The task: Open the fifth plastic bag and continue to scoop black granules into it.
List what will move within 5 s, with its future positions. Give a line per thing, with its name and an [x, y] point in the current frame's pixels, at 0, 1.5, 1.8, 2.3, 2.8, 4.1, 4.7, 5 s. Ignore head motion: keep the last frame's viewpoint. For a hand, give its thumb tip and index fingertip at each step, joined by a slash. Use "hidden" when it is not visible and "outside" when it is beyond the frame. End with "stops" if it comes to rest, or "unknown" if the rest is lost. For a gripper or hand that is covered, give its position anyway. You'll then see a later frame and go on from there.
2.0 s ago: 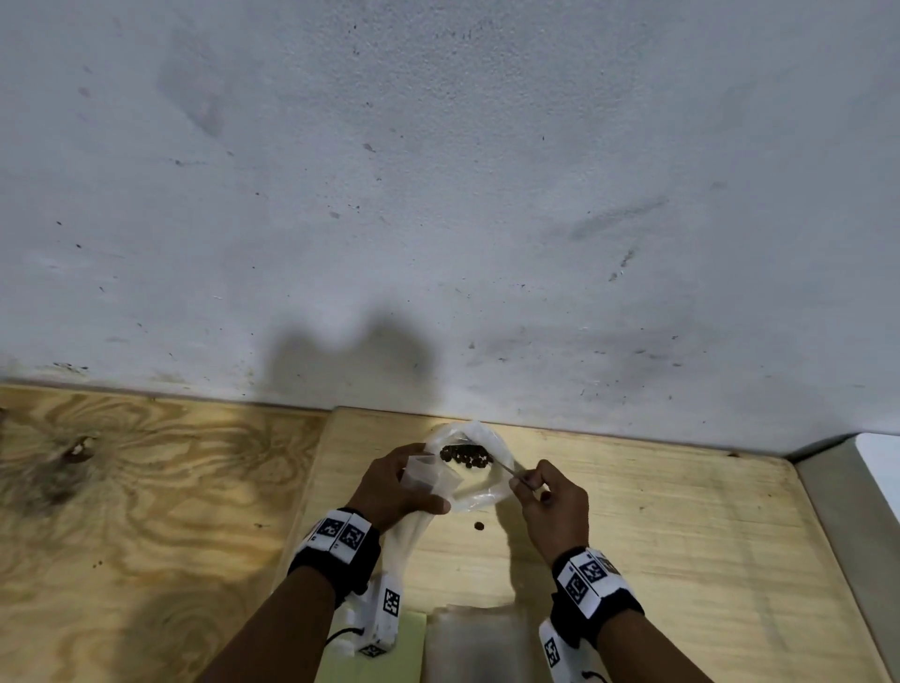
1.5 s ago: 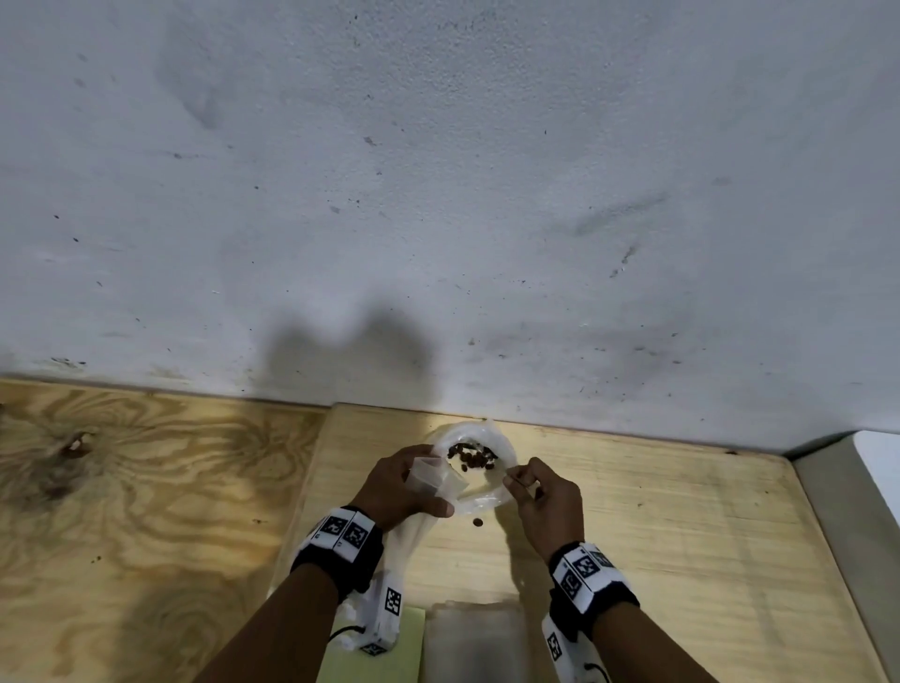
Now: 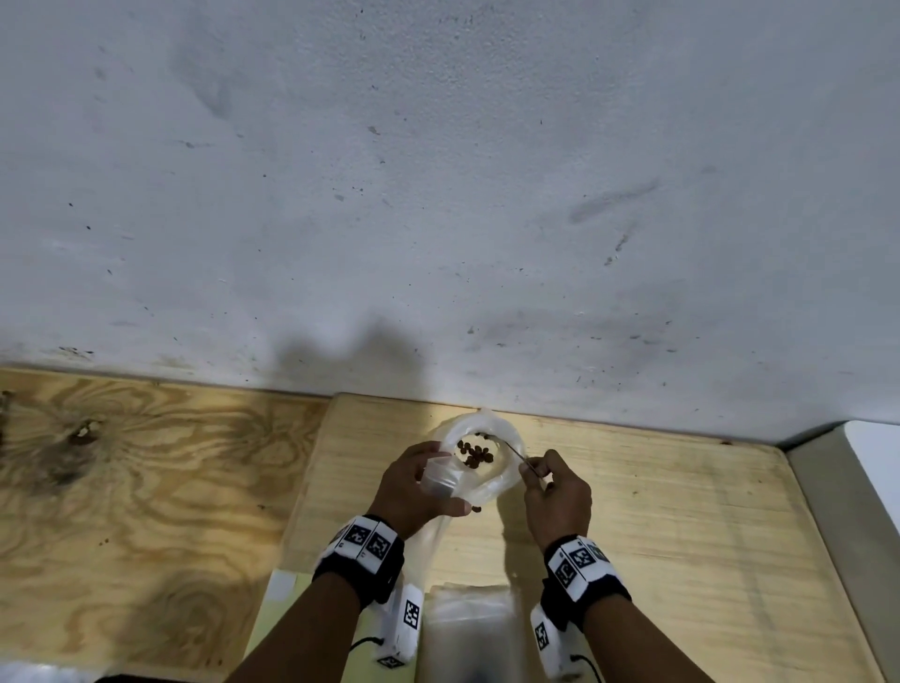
metal spoon: [512, 451] [513, 492] [498, 504] [485, 506] [486, 490] [514, 494] [539, 502] [517, 466]
clear zip bag of black granules: [433, 511] [428, 527] [435, 525] [438, 525] [429, 517] [432, 535] [440, 545] [442, 522]
left hand: [472, 512]/[450, 458] [460, 532]/[450, 472] [463, 529]/[451, 473] [470, 535]/[462, 476] [461, 528]/[455, 471] [467, 552]/[448, 480] [474, 559]/[463, 488] [475, 530]/[465, 480]
right hand: [526, 466]/[537, 484] [533, 519]/[555, 539] [513, 528]/[535, 544] [507, 520]/[510, 521] [518, 495]/[498, 490] [563, 511]/[606, 514] [565, 512]/[590, 523] [532, 481]/[550, 495]

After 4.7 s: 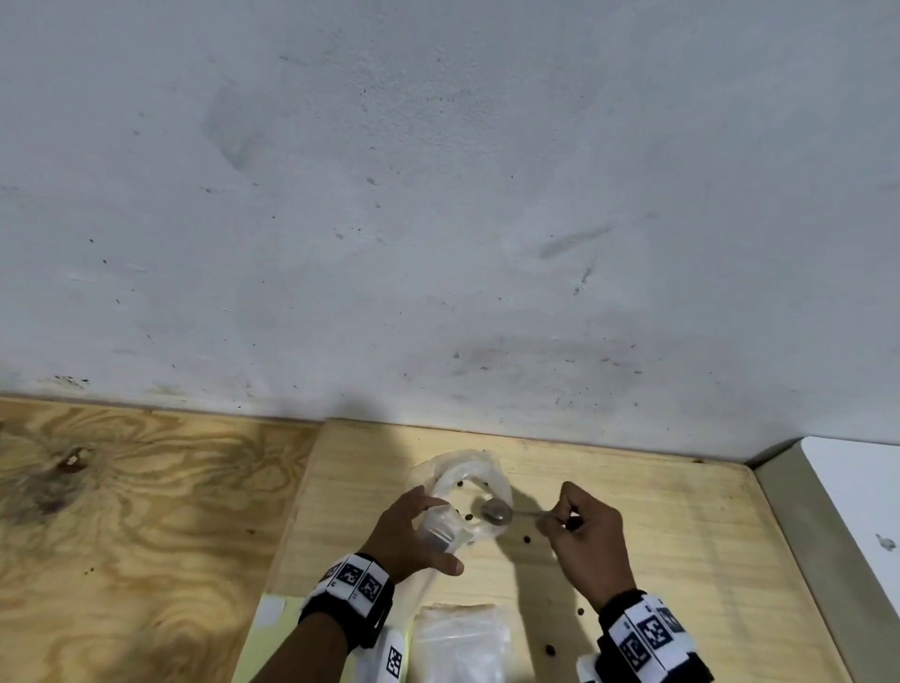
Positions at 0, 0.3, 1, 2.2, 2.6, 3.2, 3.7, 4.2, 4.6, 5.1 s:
metal spoon: [522, 514] [501, 483] [493, 477] [481, 507] [476, 526] [482, 490] [489, 479] [465, 520] [464, 507] [493, 479]
clear zip bag of black granules: [429, 559] [430, 538] [414, 529] [422, 537] [425, 544] [415, 522] stops
left hand: [461, 571]/[451, 505] [462, 545]/[452, 498] [448, 532]/[441, 487] [453, 547]/[451, 500] [457, 554]/[450, 500] [444, 517]/[436, 486] [443, 522]/[438, 489] [445, 525]/[442, 486] [444, 519]/[436, 484] [445, 515]/[437, 487]
right hand: [546, 524]/[568, 531] [515, 496]/[532, 508] [512, 498]/[529, 506] [501, 525]/[523, 538] [497, 546]/[505, 553] [525, 517]/[530, 521] [507, 500]/[525, 509] [482, 543]/[499, 540] [489, 523]/[484, 522] [535, 512]/[537, 515]

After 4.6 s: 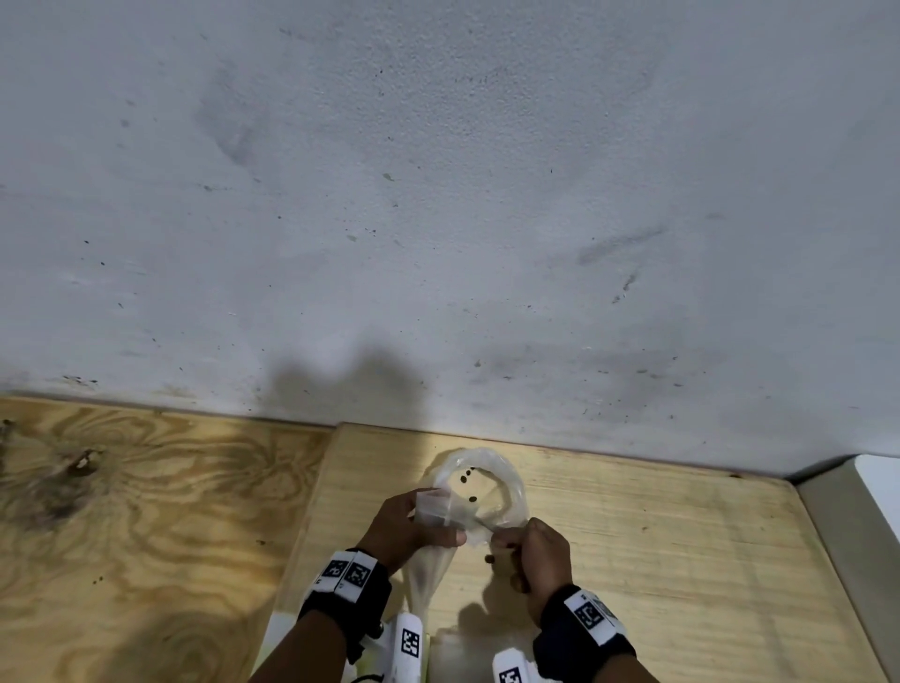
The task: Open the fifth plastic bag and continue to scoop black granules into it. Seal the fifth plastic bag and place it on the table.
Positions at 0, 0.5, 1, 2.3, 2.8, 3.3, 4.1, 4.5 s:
metal spoon: [484, 525] [515, 495] [502, 496] [503, 514] [530, 511] [503, 505] [495, 523] [495, 523]
clear zip bag of black granules: [435, 546] [435, 546] [432, 543] [433, 556] [436, 564] [440, 570] [409, 579] [450, 554]
left hand: [464, 542]/[455, 500] [465, 538]/[455, 503] [461, 539]/[451, 501] [468, 562]/[454, 501] [476, 572]/[457, 504] [477, 578]/[460, 512] [448, 593]/[426, 514] [493, 589]/[462, 488]
right hand: [511, 544]/[506, 544] [560, 533]/[563, 538] [522, 522]/[549, 529] [559, 534]/[544, 538] [579, 534]/[622, 532] [536, 513]/[562, 506] [510, 548]/[538, 539] [459, 557]/[473, 546]

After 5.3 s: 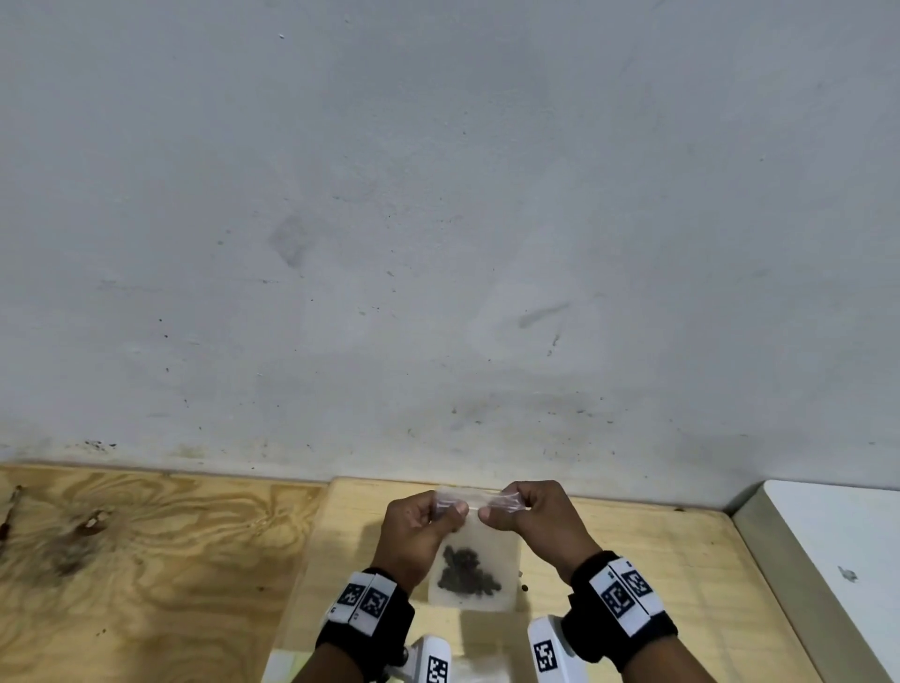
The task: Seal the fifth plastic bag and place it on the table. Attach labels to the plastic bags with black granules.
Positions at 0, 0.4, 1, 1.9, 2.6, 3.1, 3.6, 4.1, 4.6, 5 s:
clear zip bag of black granules: [474, 553] [474, 556] [444, 617] outside [241, 656] [236, 672] outside outside outside outside
small white label: hidden hidden hidden hidden [311, 666] [290, 640] [255, 659] [250, 676] [338, 642] [592, 645]
left hand: [462, 507]/[465, 514] [452, 495]/[455, 520] [420, 564]/[409, 534] outside [226, 659]/[239, 625] [224, 657]/[236, 615] outside/[246, 640] outside/[242, 657] [319, 676]/[337, 623] outside/[575, 652]
right hand: [480, 514]/[501, 518] [499, 503]/[526, 515] [467, 637]/[466, 607] outside [316, 663]/[328, 648] [293, 644]/[294, 653] [257, 656]/[256, 666] [252, 674]/[299, 662] outside outside

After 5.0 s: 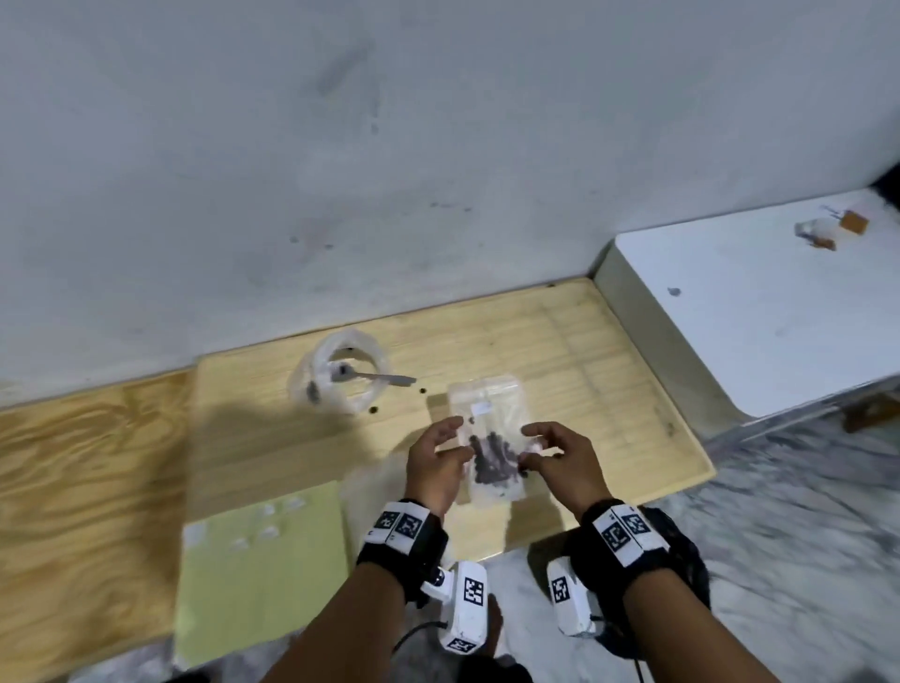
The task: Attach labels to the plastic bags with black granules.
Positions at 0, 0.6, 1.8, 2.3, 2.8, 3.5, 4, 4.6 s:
clear zip bag of black granules: [491, 439] [585, 434] stops
clear zip bag of black granules: [374, 500] [374, 500] [393, 524] [292, 533] [174, 526] [211, 551] [229, 571] [253, 564]
small white label: [480, 408] [576, 409] [567, 414] stops
small white label: hidden hidden hidden hidden [251, 514] [192, 518] [213, 533] [236, 525]
left hand: [471, 450]/[466, 418] [578, 438]/[560, 419] [368, 548]/[367, 530] [272, 523]/[274, 507] [146, 528]/[150, 503] [192, 542]/[188, 507] [218, 529]/[214, 514] [245, 534]/[240, 499]
right hand: [521, 464]/[520, 438] [609, 449]/[605, 425] [403, 549]/[436, 522] [350, 514]/[334, 529] [263, 516]/[271, 501] [215, 512]/[225, 518] [231, 517]/[261, 504] [254, 515]/[280, 503]

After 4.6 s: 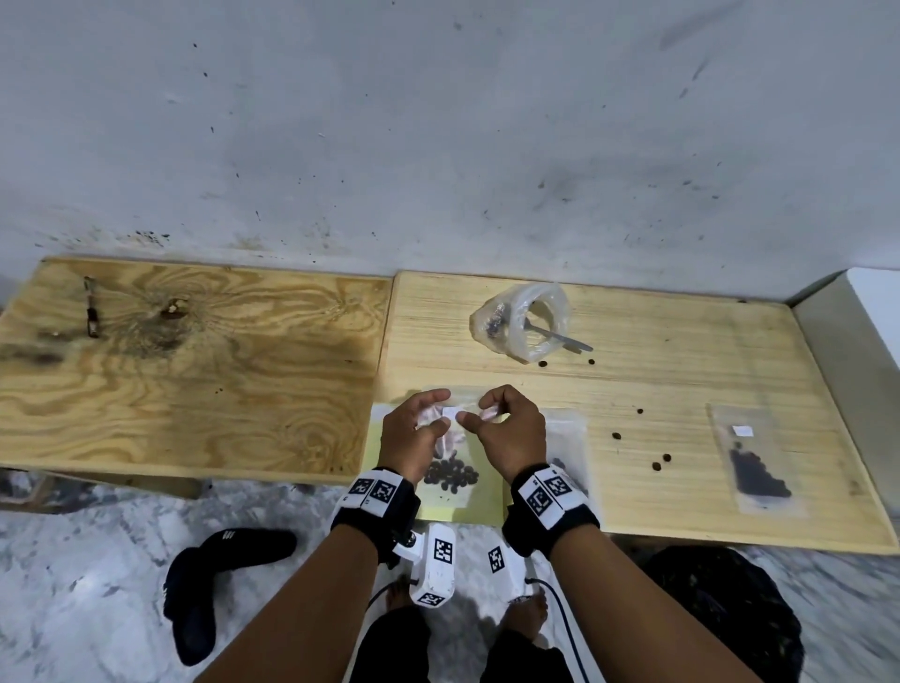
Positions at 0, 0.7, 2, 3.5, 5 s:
clear zip bag of black granules: [453, 451] [735, 444] [760, 456] stops
clear zip bag of black granules: [567, 460] [567, 460] [557, 467] [484, 439] [460, 443]
small white label: [451, 414] [733, 414] [752, 426] stops
left hand: [444, 425]/[451, 395] [701, 466]/[705, 431] [544, 482]/[534, 463] [467, 426]/[473, 411] [449, 414]/[454, 392]
right hand: [459, 412]/[483, 410] [748, 470]/[759, 458] [574, 491]/[594, 470] [512, 454]/[507, 440] [461, 403]/[483, 399]

